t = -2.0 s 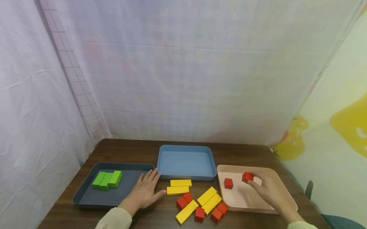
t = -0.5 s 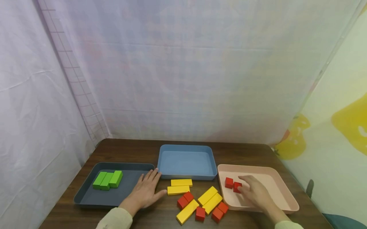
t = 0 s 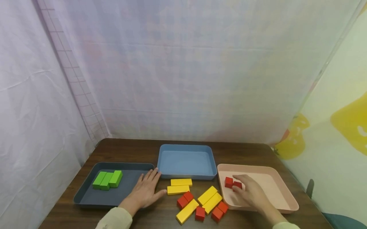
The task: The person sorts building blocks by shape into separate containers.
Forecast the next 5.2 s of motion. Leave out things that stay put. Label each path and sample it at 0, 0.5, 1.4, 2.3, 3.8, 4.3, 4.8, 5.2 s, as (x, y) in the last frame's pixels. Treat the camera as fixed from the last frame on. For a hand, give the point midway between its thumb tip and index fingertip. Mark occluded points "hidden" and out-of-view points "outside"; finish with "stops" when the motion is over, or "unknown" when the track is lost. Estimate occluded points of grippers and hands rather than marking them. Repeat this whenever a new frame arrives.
red cube block: (200, 214) (200, 214) (200, 214) (200, 214) (204, 210) (224, 190) (247, 187) (251, 190)
right hand: (236, 180) (227, 184) (207, 209) (205, 213) (210, 207) (230, 188) (253, 185) (257, 188)

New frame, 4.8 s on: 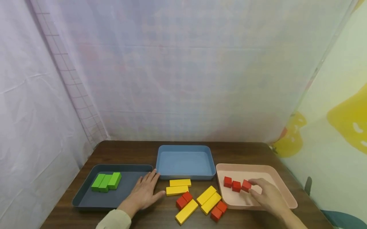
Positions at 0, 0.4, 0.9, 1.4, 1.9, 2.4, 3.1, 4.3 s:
right hand: (251, 184) (256, 187) (252, 188) (251, 184) (248, 182) (236, 185) (224, 197) (219, 218)

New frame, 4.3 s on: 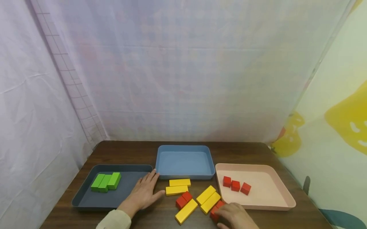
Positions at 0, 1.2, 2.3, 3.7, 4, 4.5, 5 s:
red cube block: (214, 214) (212, 223) (223, 191) (252, 178) stops
right hand: (218, 217) (214, 222) (227, 188) (253, 174) (252, 171) (244, 172) (229, 194)

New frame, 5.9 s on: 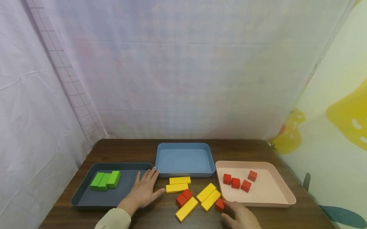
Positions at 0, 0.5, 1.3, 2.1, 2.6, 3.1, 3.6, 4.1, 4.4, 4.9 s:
red cube block: (220, 205) (216, 210) (214, 211) (227, 188) (252, 179) (266, 180) (263, 181) stops
right hand: (225, 207) (222, 209) (218, 207) (232, 184) (254, 176) (270, 177) (267, 177) (263, 174) (255, 170) (238, 166)

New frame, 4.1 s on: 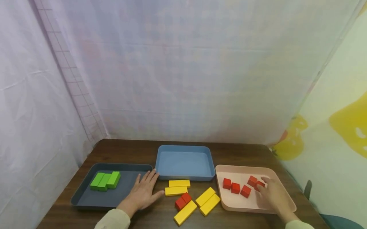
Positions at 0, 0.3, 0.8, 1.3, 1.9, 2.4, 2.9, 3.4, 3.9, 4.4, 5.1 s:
red cube block: (186, 198) (186, 198) (186, 198) (186, 198) (186, 198) (186, 198) (186, 198) (195, 185) (216, 174) (236, 172) (237, 175)
right hand: (263, 180) (255, 175) (238, 170) (215, 175) (192, 191) (190, 195) (191, 194) (199, 183) (220, 172) (240, 169) (241, 173)

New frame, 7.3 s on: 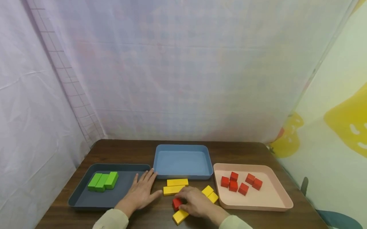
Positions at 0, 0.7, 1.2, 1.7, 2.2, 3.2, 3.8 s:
red cube block: (177, 204) (180, 199) (206, 184) (240, 178) (257, 184) hidden hidden
right hand: (181, 199) (184, 195) (209, 182) (243, 177) (259, 182) (252, 180) (233, 178)

